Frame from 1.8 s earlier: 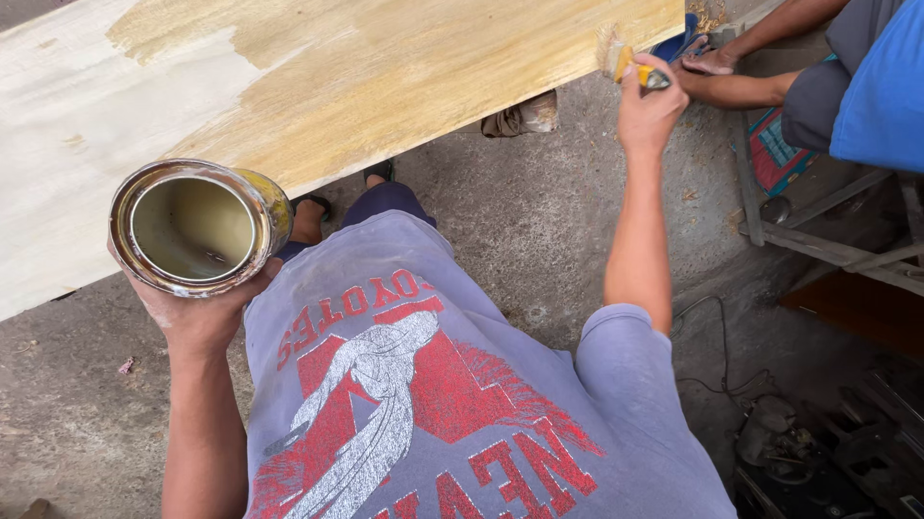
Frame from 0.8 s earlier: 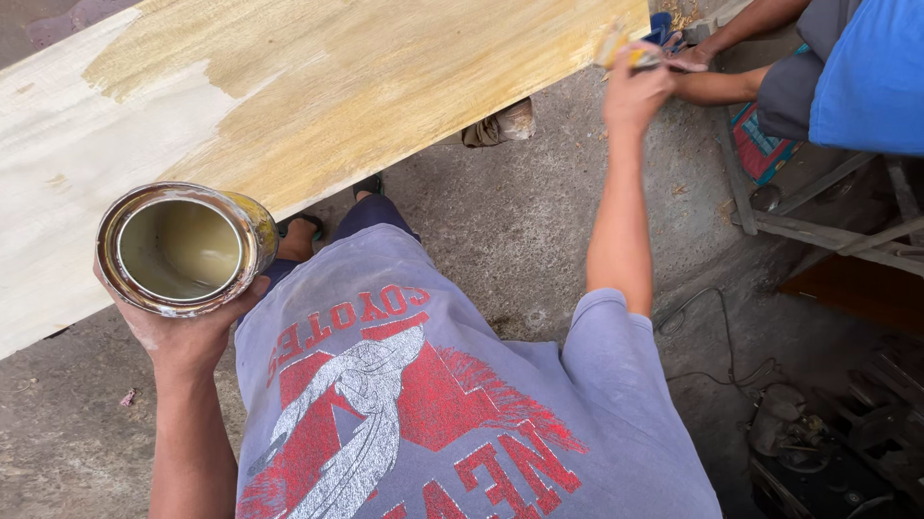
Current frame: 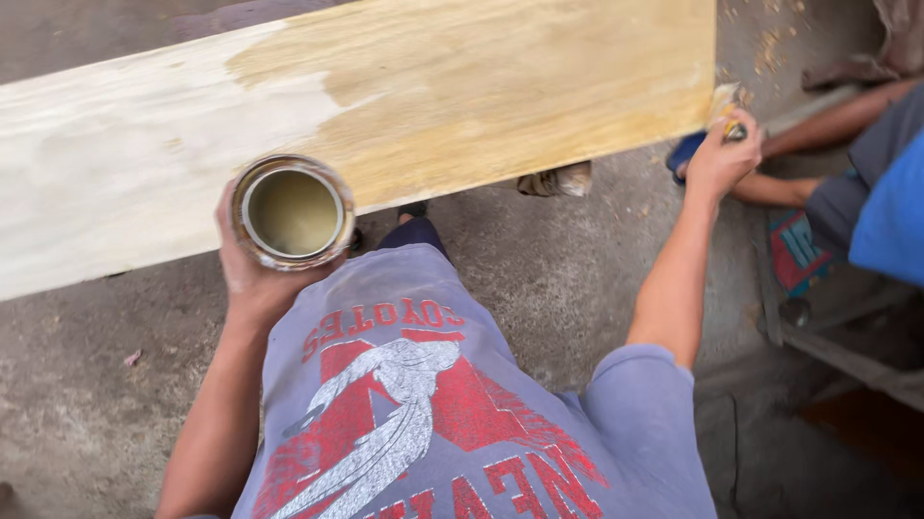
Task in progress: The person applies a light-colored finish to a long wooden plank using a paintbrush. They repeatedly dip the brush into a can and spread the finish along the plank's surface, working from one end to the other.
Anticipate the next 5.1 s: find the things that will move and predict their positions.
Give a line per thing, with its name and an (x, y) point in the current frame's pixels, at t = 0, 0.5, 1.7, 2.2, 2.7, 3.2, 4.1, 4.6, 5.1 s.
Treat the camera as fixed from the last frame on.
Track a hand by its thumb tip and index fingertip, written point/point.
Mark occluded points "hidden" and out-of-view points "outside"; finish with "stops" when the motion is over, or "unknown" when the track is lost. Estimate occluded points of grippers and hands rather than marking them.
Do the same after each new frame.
open metal can of wood finish: (293, 212) (253, 238) (179, 293) (115, 286) (32, 288) outside outside outside outside
yellow-handled paintbrush: (729, 118) (388, 149) (160, 285) (136, 251) (232, 165) (159, 180) (237, 100) (231, 101) (309, 115)
left hand: (339, 257)/(235, 184) (305, 269)/(187, 213) (234, 305)/(98, 292) (176, 302)/(31, 288) (104, 310)/outside (38, 326)/outside outside outside (65, 296)/outside
right hand: (713, 116)/(722, 109) (388, 147)/(394, 134) (162, 297)/(154, 279) (128, 252)/(139, 239) (235, 161)/(242, 150) (172, 182)/(183, 173) (223, 96)/(229, 95) (233, 106)/(237, 98) (316, 121)/(319, 113)

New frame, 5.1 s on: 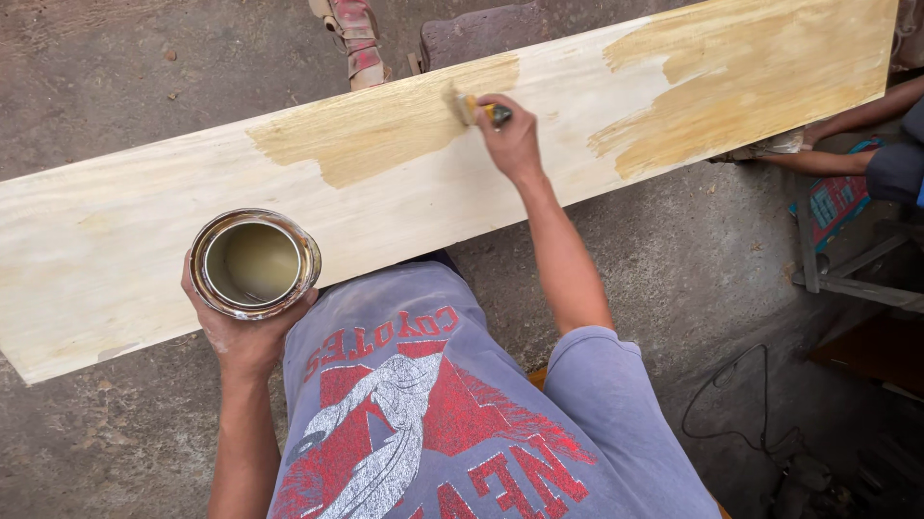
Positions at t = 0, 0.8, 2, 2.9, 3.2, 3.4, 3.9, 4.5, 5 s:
open metal can of wood finish: (256, 262) (274, 270) (194, 277) (217, 247) (222, 255) (243, 253) (255, 254) (275, 239) (267, 243)
yellow-handled paintbrush: (478, 110) (692, 27) (281, 152) (497, 126) (593, 115) (547, 123) (566, 131) (638, 102) (670, 58)
left hand: (316, 293)/(200, 245) (338, 292)/(248, 256) (267, 300)/(129, 271) (285, 283)/(170, 234) (293, 290)/(202, 239) (308, 287)/(223, 232) (324, 283)/(239, 237) (338, 278)/(257, 229) (332, 272)/(252, 228)
right hand: (486, 115)/(487, 108) (679, 23)/(682, 24) (293, 156)/(297, 142) (498, 132)/(500, 125) (582, 116)/(583, 110) (563, 122)/(564, 117) (589, 129)/(592, 121) (627, 98)/(625, 97) (654, 47)/(653, 48)

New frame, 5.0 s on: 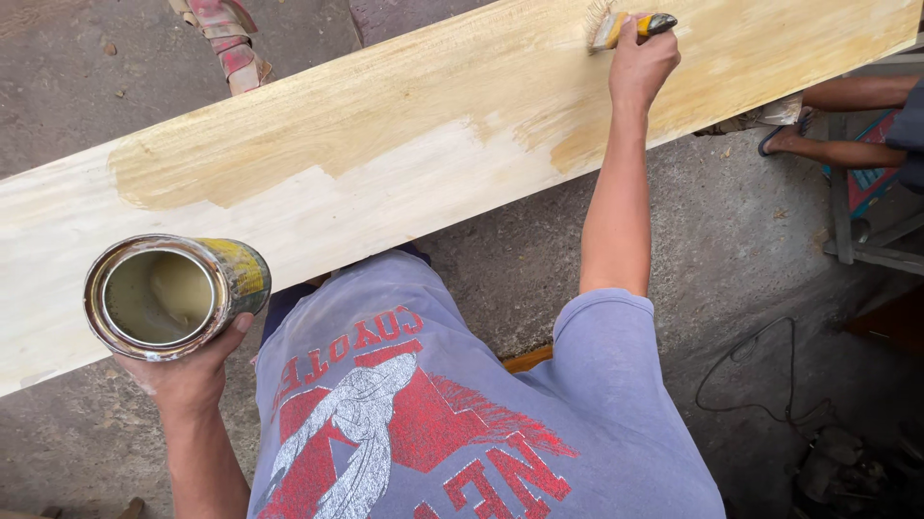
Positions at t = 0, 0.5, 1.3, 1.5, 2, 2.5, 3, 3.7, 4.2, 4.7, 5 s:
open metal can of wood finish: (169, 296) (181, 290) (213, 285) (238, 279) (265, 261) (254, 302) (218, 323) (97, 316) (70, 306) (72, 303) (74, 299)
yellow-handled paintbrush: (628, 27) (701, 46) (579, 48) (536, 82) (406, 214) (257, 319) (224, 328) (321, 256) (283, 252) (305, 203) (339, 159)
left hand: (247, 314)/(152, 281) (255, 310)/(156, 275) (285, 309)/(165, 278) (303, 298)/(178, 263) (316, 298)/(200, 240) (294, 327)/(179, 279) (266, 341)/(130, 301) (158, 342)/(17, 305) (144, 336)/outside (148, 333)/outside (153, 330)/(1, 289)
right hand: (608, 18)/(608, 18) (684, 46)/(693, 37) (586, 44)/(589, 36) (528, 82)/(533, 71) (406, 219)/(411, 201) (250, 329)/(248, 308) (217, 336)/(218, 315) (332, 260)/(338, 245) (291, 265)/(298, 252) (306, 215)/(312, 203) (329, 171)/(335, 160)

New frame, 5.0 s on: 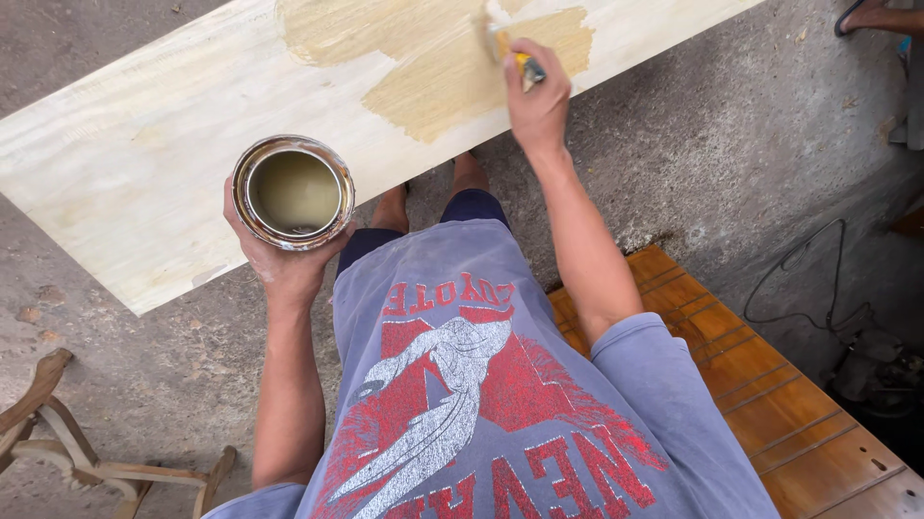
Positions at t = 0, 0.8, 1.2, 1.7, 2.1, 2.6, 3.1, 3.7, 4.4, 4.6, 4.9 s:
open metal can of wood finish: (293, 192) (293, 172) (290, 168) (292, 169) (305, 170) (313, 173) (344, 177) (438, 160) (443, 174) stops
yellow-handled paintbrush: (510, 52) (571, 58) outside (488, 155) (484, 159) (556, 116) (724, 31) (634, 133) (466, 155) (464, 156) (523, 147)
left hand: (354, 226)/(238, 178) (356, 207)/(244, 165) (358, 201)/(243, 168) (363, 201)/(244, 166) (370, 212)/(255, 166) (375, 209)/(267, 161) (405, 209)/(302, 163) (465, 197)/(390, 127) (461, 199)/(394, 142) stops
right hand: (500, 65)/(502, 54) (568, 66)/(573, 55) (652, 1)/outside (508, 159)/(509, 146) (493, 169)/(500, 151) (560, 121)/(569, 108) (698, 43)/(704, 37) (637, 125)/(639, 108) (454, 162)/(461, 144) (453, 164)/(462, 150) (519, 135)/(524, 132)

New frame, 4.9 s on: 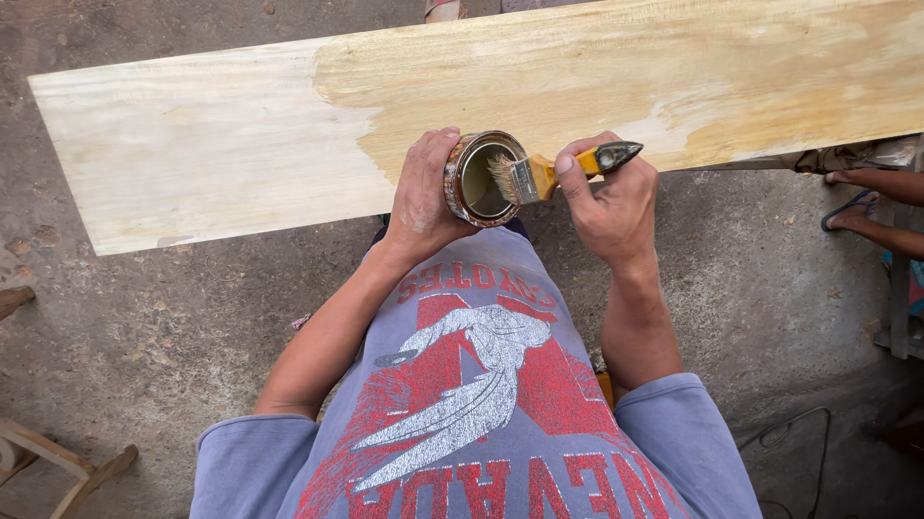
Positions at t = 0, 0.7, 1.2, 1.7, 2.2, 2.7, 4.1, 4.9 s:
open metal can of wood finish: (485, 179) (398, 167) (382, 156) (379, 152) (389, 149) (387, 143) (380, 144) (390, 148)
yellow-handled paintbrush: (560, 170) (572, 184) (510, 187) (529, 169) (587, 142) (603, 144) (580, 173) (667, 163)
left hand: (488, 217)/(455, 134) (428, 212)/(366, 134) (417, 207)/(347, 131) (417, 198)/(344, 132) (428, 195)/(356, 128) (424, 192)/(355, 124) (415, 194)/(350, 124) (431, 198)/(359, 139)
right hand: (560, 156)/(564, 160) (582, 183)/(584, 179) (531, 193)/(537, 185) (544, 179)/(549, 171) (610, 146)/(614, 141) (627, 144)/(630, 135) (595, 174)/(604, 167) (662, 167)/(668, 160)

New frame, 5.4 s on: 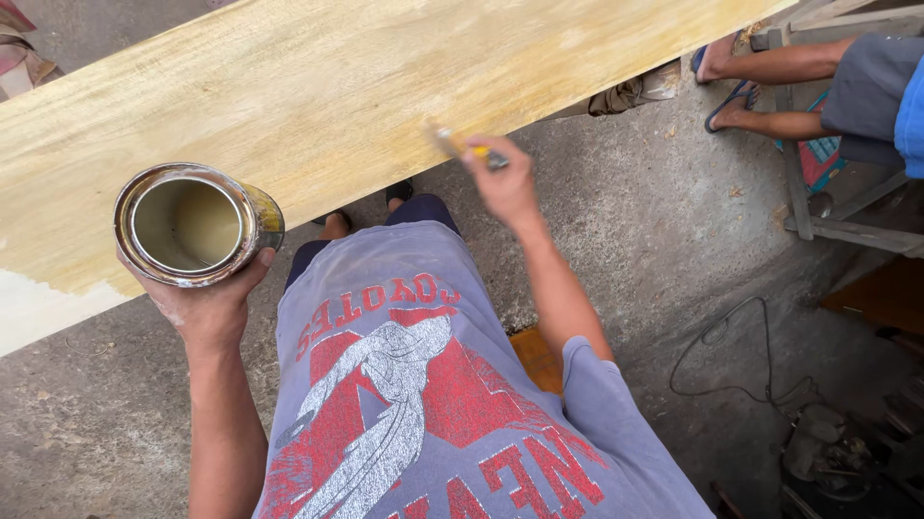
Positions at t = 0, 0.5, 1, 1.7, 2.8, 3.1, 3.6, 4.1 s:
open metal can of wood finish: (193, 225) (190, 236) (169, 303) (140, 355) (14, 462) outside outside outside
yellow-handled paintbrush: (465, 148) (451, 102) outside (98, 361) outside outside outside (89, 226)
left hand: (271, 255)/(146, 226) (268, 256)/(149, 235) (244, 304)/(110, 309) (205, 352)/(61, 383) (81, 438)/outside (29, 445)/outside outside outside
right hand: (479, 157)/(482, 145) (470, 105)/(473, 96) outside (100, 365)/(89, 350) outside outside outside (83, 227)/(93, 217)

